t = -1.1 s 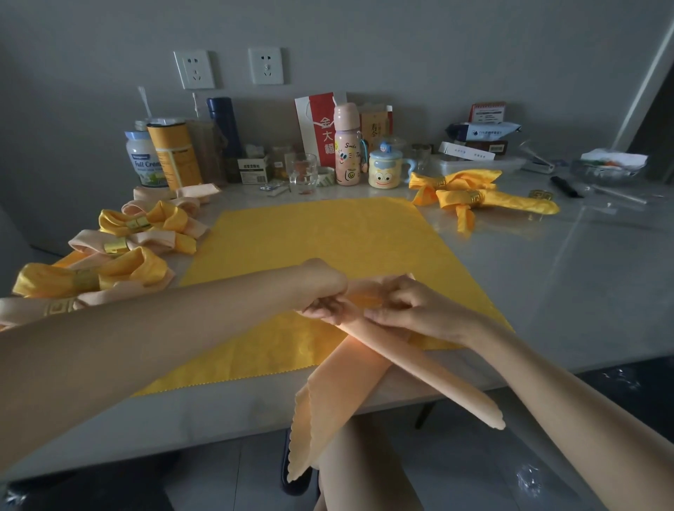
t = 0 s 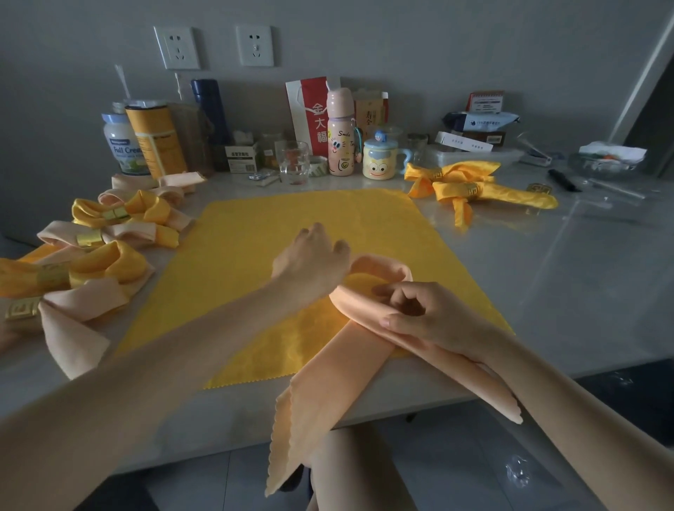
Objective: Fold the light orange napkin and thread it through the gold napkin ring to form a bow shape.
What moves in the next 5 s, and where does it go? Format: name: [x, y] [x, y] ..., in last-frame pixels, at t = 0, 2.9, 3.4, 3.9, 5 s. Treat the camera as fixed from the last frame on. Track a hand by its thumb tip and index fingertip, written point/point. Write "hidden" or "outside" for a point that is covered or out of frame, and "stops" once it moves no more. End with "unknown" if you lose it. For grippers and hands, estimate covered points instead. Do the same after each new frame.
light orange napkin: [371, 325] hidden [343, 244] [329, 237] [322, 240]
gold napkin ring: [538, 189] [476, 159] [396, 221] [398, 234] [390, 249]
right hand: [380, 323]/[398, 324] [462, 163]/[471, 164] [382, 227]/[394, 235] [411, 235]/[413, 248] [394, 248]/[390, 259]

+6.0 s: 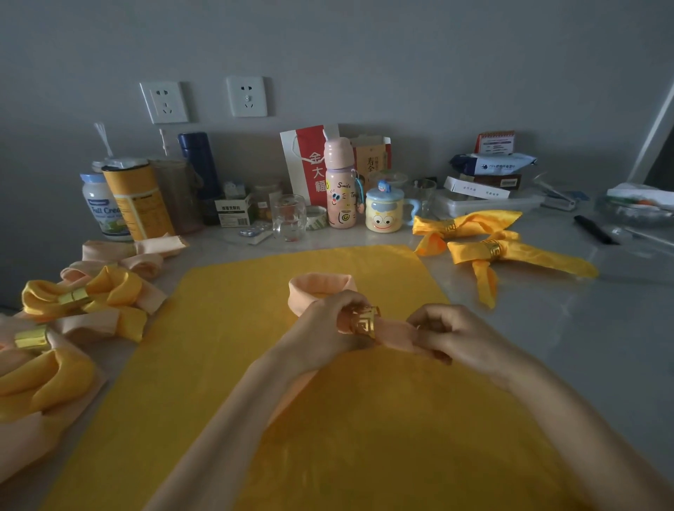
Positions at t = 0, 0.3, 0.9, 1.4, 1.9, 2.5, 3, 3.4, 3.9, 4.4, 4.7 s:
light orange napkin: [321, 297] [345, 345] [322, 346] [313, 344] [320, 345] [330, 352] [367, 349] [368, 326] [346, 315] [352, 310] [373, 305]
gold napkin ring: [364, 321] [341, 327] [333, 327] [319, 323] [340, 327] [351, 329] [354, 331] [334, 314] [361, 305] [367, 301] [356, 305]
left hand: [375, 342]/[372, 304] [350, 338]/[354, 305] [334, 277]/[329, 257] [347, 282]/[325, 298] [314, 319]/[319, 327] [330, 328]/[340, 334] [359, 354]/[362, 317] [343, 331]/[347, 293] [337, 296]/[318, 320] [341, 306]/[338, 308] [315, 307]/[315, 324]
right hand: [407, 335]/[402, 337] [431, 376]/[414, 379] [341, 329]/[337, 344] [326, 324]/[311, 321] [348, 324]/[331, 313] [355, 329]/[361, 347] [355, 328]/[351, 338] [376, 298]/[370, 306] [379, 301]/[366, 311] [380, 287]/[373, 300] [373, 288]/[365, 300]

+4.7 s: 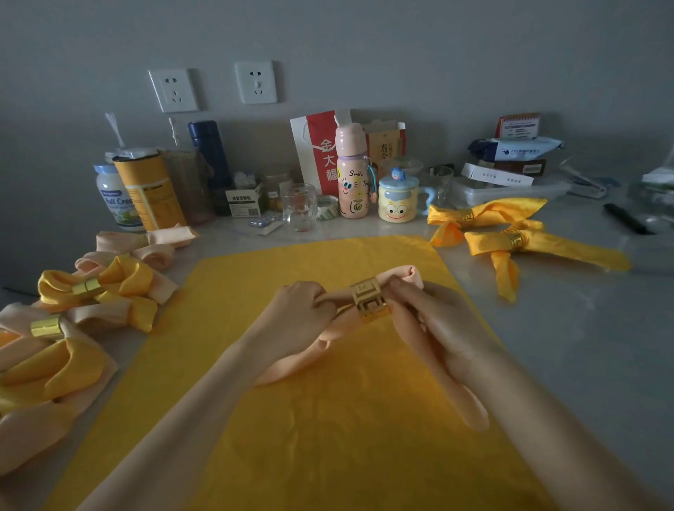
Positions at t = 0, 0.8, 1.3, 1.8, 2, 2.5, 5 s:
light orange napkin: [388, 298] [374, 289] [386, 285] [392, 300] [393, 301] [393, 299] [347, 310]
gold napkin ring: [369, 298] [356, 283] [369, 271] [373, 294] [372, 295] [374, 292] [344, 284]
left hand: [327, 300]/[326, 317] [309, 263]/[312, 255] [365, 284]/[352, 296] [364, 313]/[366, 331] [352, 317]/[367, 334] [362, 275]/[384, 309] unknown
right hand: [387, 280]/[378, 293] [414, 291]/[403, 291] [411, 292]/[384, 282] [407, 275]/[388, 280] [399, 284]/[400, 300] [393, 270]/[388, 273] [341, 316]/[363, 284]

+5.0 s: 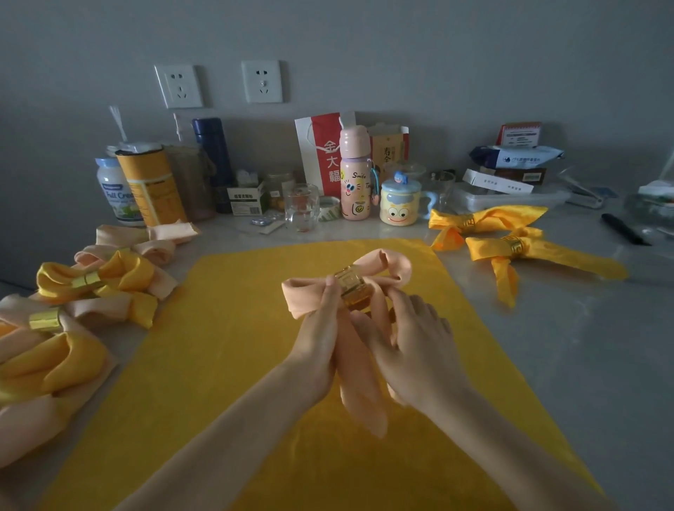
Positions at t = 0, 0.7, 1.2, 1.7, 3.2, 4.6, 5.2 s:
light orange napkin: [353, 311] [384, 310] [377, 300] [364, 325] [351, 331] [571, 295] [577, 306]
gold napkin ring: [351, 284] [378, 287] [391, 289] [368, 308] [361, 327] [578, 291] [588, 289]
yellow napkin: [316, 374] [316, 374] [316, 374] [316, 374] [316, 374] [316, 374] [381, 415]
right hand: [348, 316]/[368, 285] [365, 334]/[362, 307] [386, 312]/[388, 307] [370, 341]/[368, 313] [358, 346]/[355, 343] [665, 290]/[639, 297] [604, 407]/[553, 394]

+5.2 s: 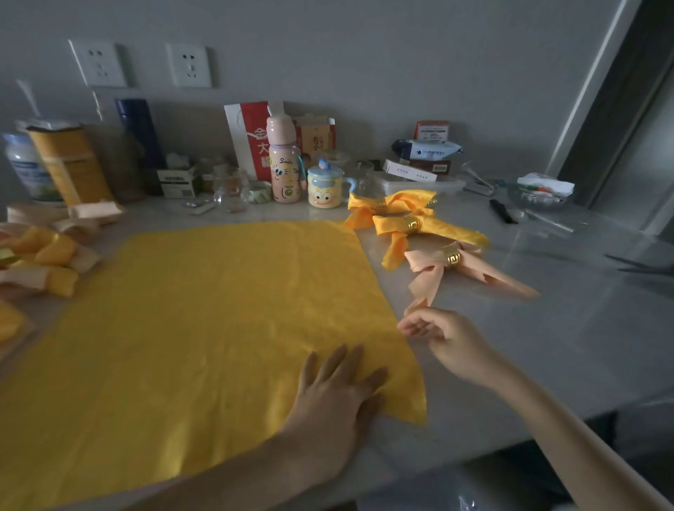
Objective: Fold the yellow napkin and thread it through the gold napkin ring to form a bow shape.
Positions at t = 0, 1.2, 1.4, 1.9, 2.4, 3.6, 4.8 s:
yellow napkin: [221, 327] [241, 371] [233, 365] [237, 367] [245, 356] [266, 359] [264, 346]
left hand: [395, 396]/[393, 360] [166, 323]/[159, 323] [167, 294]/[166, 291] [192, 286]/[182, 286] [222, 254]/[215, 256] [239, 246]/[234, 240] [359, 371]/[354, 323]
right hand: [436, 339]/[396, 330] [281, 315]/[301, 323] [271, 298]/[289, 305] [278, 290]/[296, 282] [289, 279]/[297, 283] [368, 331]/[374, 325] [341, 414]/[344, 364]

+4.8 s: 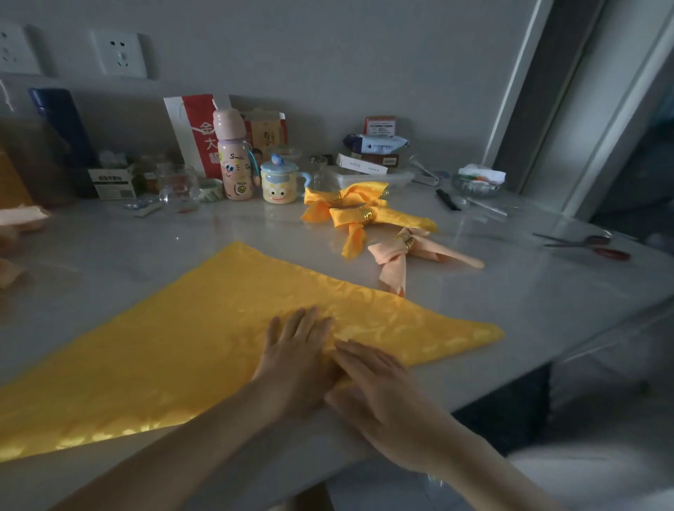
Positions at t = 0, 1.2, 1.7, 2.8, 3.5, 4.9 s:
yellow napkin: [242, 337] [221, 353] [208, 357] [257, 350] [261, 362] [265, 367]
left hand: [337, 352]/[330, 308] [95, 492]/[116, 380] [6, 424]/outside [221, 263]/[219, 266] [237, 266]/[229, 265] [218, 263]/[235, 255]
right hand: [326, 386]/[324, 344] [219, 418]/[220, 344] [188, 402]/[201, 346] [276, 266]/[290, 260] [281, 266]/[296, 268] [284, 263]/[277, 258]

